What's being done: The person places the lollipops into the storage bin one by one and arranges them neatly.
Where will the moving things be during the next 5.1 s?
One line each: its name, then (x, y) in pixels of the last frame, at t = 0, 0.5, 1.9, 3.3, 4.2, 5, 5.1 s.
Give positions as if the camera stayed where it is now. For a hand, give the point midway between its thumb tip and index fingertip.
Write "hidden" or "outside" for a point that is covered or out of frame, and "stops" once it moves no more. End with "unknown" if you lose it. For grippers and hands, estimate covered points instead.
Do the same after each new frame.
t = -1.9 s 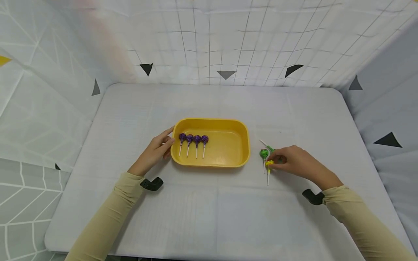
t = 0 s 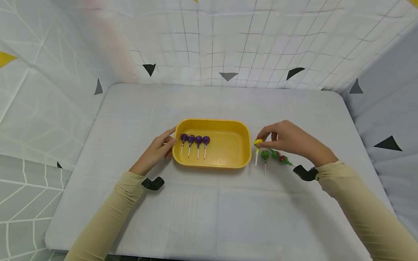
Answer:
yellow lollipop: (258, 147) (247, 144) (226, 142) (213, 144) stops
right hand: (262, 146) (250, 143) (230, 140) (217, 141) (217, 141) (220, 138) (221, 138)

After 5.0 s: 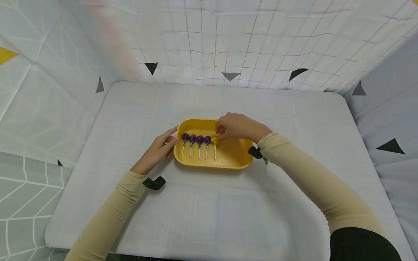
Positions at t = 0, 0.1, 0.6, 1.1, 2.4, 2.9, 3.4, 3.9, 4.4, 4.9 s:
green lollipop: (266, 162) (266, 162) (266, 162) (266, 162) (266, 162) (266, 162) (268, 159) (269, 159) (268, 157) (267, 152)
right hand: (222, 139) (223, 138) (232, 135) (249, 135) (273, 151) (272, 156) (271, 158) (271, 158) (271, 154) (270, 150)

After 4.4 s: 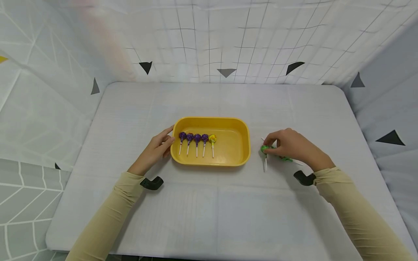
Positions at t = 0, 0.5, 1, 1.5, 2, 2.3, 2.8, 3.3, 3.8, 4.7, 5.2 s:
green lollipop: (265, 154) (263, 149) (261, 143) (255, 139) (246, 137) (240, 136) (229, 137) (223, 138) (221, 141) stops
right hand: (268, 151) (267, 147) (265, 141) (260, 137) (250, 136) (243, 135) (233, 135) (227, 137) (226, 138) stops

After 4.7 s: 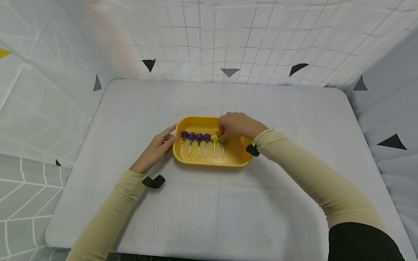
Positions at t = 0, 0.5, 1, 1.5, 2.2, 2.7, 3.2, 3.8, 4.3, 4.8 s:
right hand: (226, 139) (226, 138) (229, 134) (237, 132) (256, 136) (267, 142) (279, 147) (287, 154) (287, 158) (287, 160)

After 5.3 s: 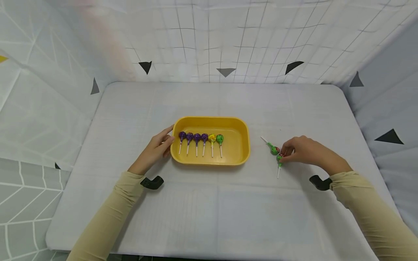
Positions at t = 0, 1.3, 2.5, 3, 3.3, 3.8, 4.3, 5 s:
red and green lollipop: (280, 160) (276, 152) (258, 141) (250, 138) (242, 138) (233, 139) (228, 142) (226, 142)
right hand: (284, 160) (281, 151) (263, 141) (254, 137) (247, 138) (238, 139) (232, 140) (231, 140)

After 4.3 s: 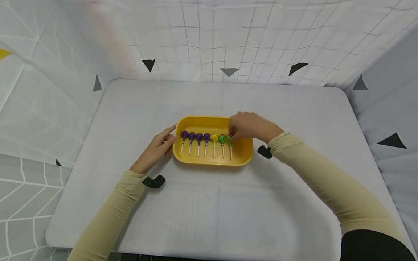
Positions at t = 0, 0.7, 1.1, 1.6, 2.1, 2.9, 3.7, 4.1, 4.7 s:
right hand: (235, 140) (234, 140) (234, 140) (236, 138) (242, 137) (276, 144) (277, 151) stops

